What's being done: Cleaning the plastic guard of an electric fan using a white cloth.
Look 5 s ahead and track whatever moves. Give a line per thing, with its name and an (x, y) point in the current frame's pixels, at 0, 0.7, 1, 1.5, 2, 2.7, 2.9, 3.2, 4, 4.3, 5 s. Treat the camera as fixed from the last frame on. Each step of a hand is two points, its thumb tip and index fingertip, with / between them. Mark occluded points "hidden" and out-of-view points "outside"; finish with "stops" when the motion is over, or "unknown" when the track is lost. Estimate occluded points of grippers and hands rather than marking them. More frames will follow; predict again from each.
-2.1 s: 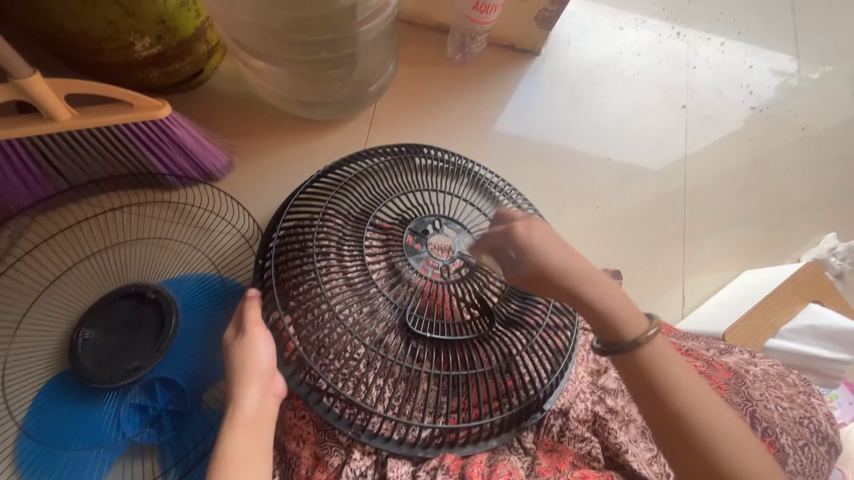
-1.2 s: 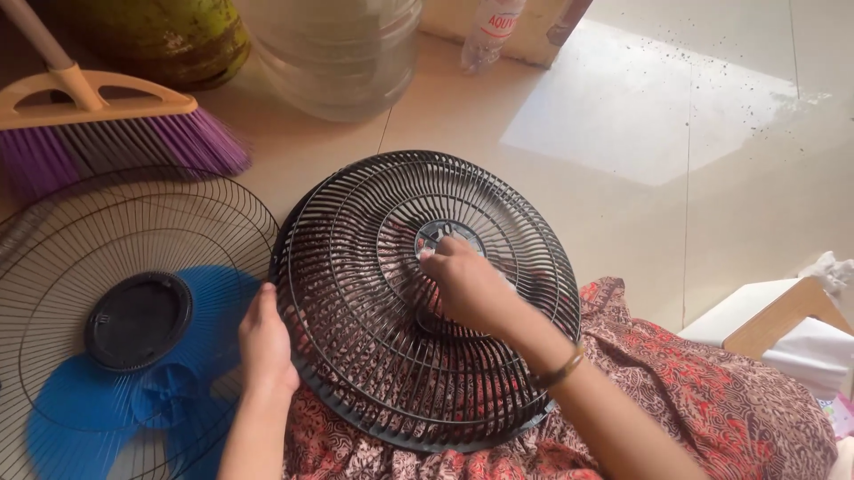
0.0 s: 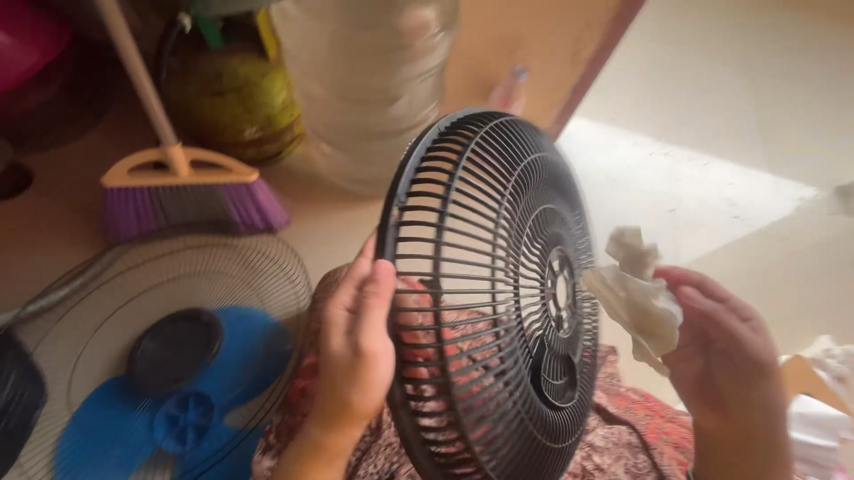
black plastic fan guard: (491, 296) (631, 330) (651, 334) (672, 321) (674, 302) (696, 307) (631, 311) (682, 317) (671, 319) (656, 313) (694, 325)
white cloth: (635, 296) (650, 388) (667, 353) (652, 384) (650, 385) (635, 375) (703, 355) (678, 335) (847, 310) (661, 325) (844, 304)
left hand: (380, 266)/(397, 227) (580, 354)/(567, 271) (597, 383)/(571, 290) (596, 397)/(587, 311) (595, 402)/(577, 321) (568, 391)/(559, 316) (552, 383)/(539, 301) (593, 386)/(574, 304) (594, 400)/(578, 322) (594, 395)/(573, 316) (607, 405)/(592, 330)
right hand: (685, 300)/(662, 279) (639, 406)/(661, 382) (693, 377)/(719, 333) (693, 401)/(709, 369) (678, 399)/(700, 364) (675, 381)/(707, 344) (746, 361)/(766, 344) (703, 331)/(714, 287) (819, 321)/(834, 290) (678, 329)/(701, 286) outside

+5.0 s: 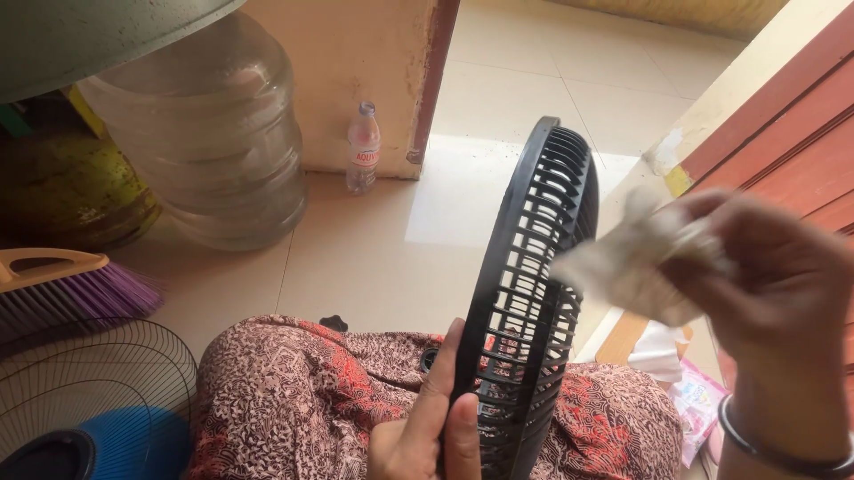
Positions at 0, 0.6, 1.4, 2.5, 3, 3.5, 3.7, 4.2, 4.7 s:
black plastic fan guard: (526, 304) (502, 306) (514, 303) (499, 303) (511, 300) (528, 297) (508, 284) (451, 270) (445, 276)
white cloth: (632, 261) (525, 298) (582, 242) (558, 226) (616, 220) (554, 225) (504, 286) (442, 274) (509, 301)
left hand: (462, 395)/(448, 329) (440, 405)/(418, 350) (441, 389)/(429, 326) (437, 425)/(419, 358) unknown
right hand: (661, 267)/(676, 252) (547, 287)/(543, 285) (626, 232)/(588, 242) (531, 305)/(559, 242) (573, 328)/(596, 235) (560, 364)/(561, 260) (479, 355)/(508, 300) (442, 332)/(453, 302) (438, 359)/(488, 302)

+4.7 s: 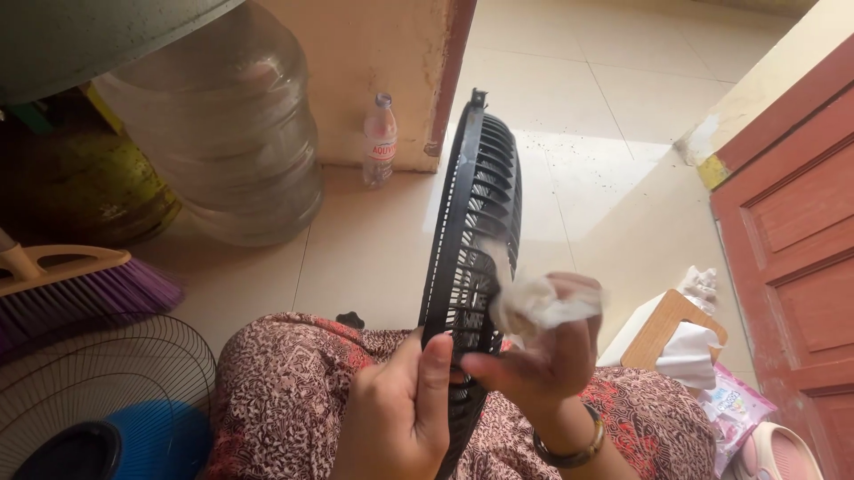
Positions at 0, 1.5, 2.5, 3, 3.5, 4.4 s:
black plastic fan guard: (468, 273) (463, 285) (453, 287) (454, 290) (458, 298) (416, 285)
white cloth: (536, 301) (498, 280) (499, 263) (521, 256) (503, 271) (461, 298)
left hand: (441, 342)/(452, 356) (422, 390)/(435, 355) (416, 416)/(422, 373) (419, 436)/(410, 404) (448, 445)/(436, 400) (386, 353)/(392, 308)
right hand: (462, 361)/(514, 301) (508, 357)/(503, 282) (486, 329)/(506, 275) (501, 339)/(525, 265) (511, 324)/(499, 283) (459, 329)/(455, 322)

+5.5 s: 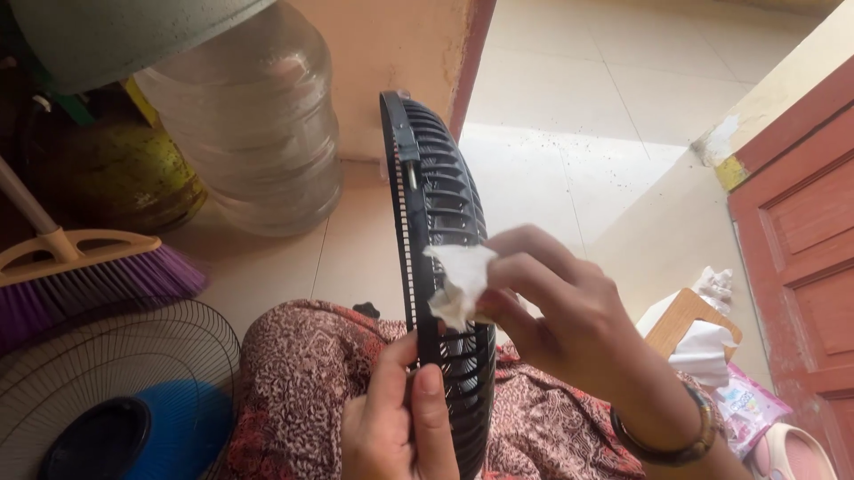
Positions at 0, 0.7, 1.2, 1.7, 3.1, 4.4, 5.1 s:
black plastic fan guard: (443, 277) (468, 284) (472, 281) (476, 282) (474, 281) (489, 281) (498, 286)
white cloth: (459, 280) (496, 286) (452, 277) (463, 291) (495, 338) (491, 314) (525, 304)
left hand: (430, 365)/(432, 329) (432, 389)/(440, 350) (454, 407)/(455, 364) (442, 400)/(445, 356) (442, 379)/(451, 333) (445, 385)/(461, 347) (454, 385)/(477, 362)
right hand: (468, 302)/(485, 287) (501, 305)/(515, 292) (491, 294)/(500, 278) (496, 306)/(482, 283) (497, 341)/(516, 330) (497, 315)/(506, 294) (528, 314)/(533, 282)

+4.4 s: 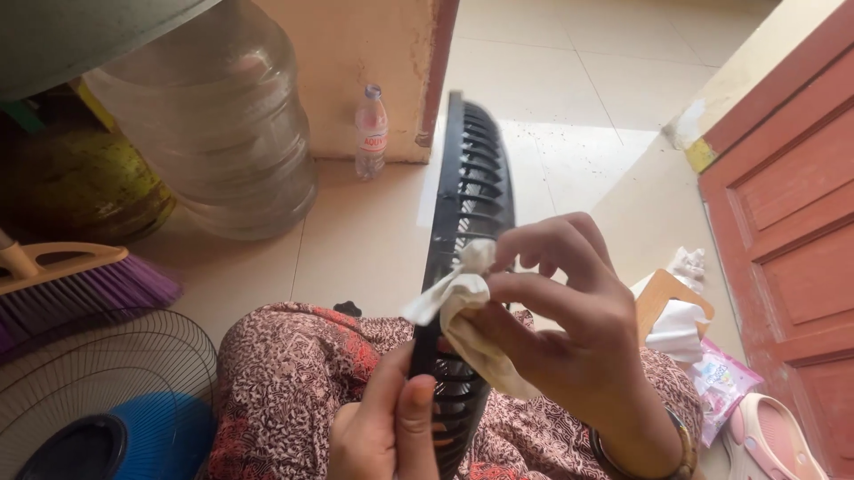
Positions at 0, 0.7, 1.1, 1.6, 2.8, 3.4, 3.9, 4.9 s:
black plastic fan guard: (464, 273) (473, 278) (444, 261) (444, 258) (449, 269) (446, 262) (460, 269) (484, 277)
white cloth: (464, 307) (498, 295) (452, 336) (443, 321) (451, 323) (416, 275) (472, 294) (510, 256)
left hand: (422, 381)/(440, 341) (431, 380)/(456, 355) (446, 340)/(427, 319) (454, 389)/(411, 273) (412, 373)/(409, 297) (412, 381)/(405, 300) (446, 381)/(433, 309) (459, 399)/(445, 322)
right hand: (472, 308)/(479, 285) (502, 305)/(505, 272) (461, 330)/(474, 323) (460, 318)/(464, 299) (475, 330)/(479, 310) (457, 302)/(467, 279) (484, 314)/(505, 300) (535, 283)/(541, 263)

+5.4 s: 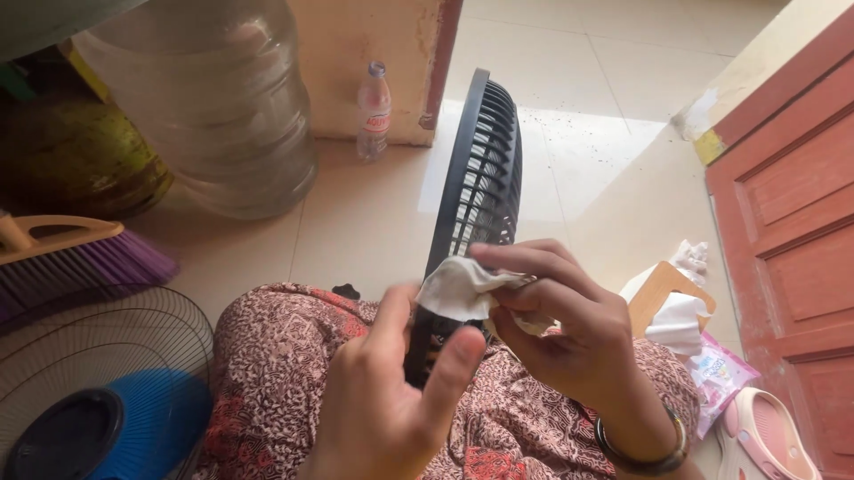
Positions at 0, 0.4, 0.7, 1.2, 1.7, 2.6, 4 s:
black plastic fan guard: (471, 240) (480, 235) (468, 240) (454, 245) (441, 249) (448, 255) (442, 258)
white cloth: (464, 289) (430, 270) (436, 291) (438, 248) (486, 256) (427, 266) (501, 266)
left hand: (473, 340)/(444, 334) (436, 325)/(449, 316) (408, 328)/(432, 304) (428, 338)/(445, 323) (420, 346)/(433, 333) (434, 350)/(445, 341) (400, 327)/(434, 359)
right hand: (487, 310)/(515, 307) (460, 300)/(466, 277) (464, 308)/(474, 291) (455, 295)/(462, 266) (491, 281)/(497, 269) (458, 293)/(464, 274) (498, 270)/(502, 270)

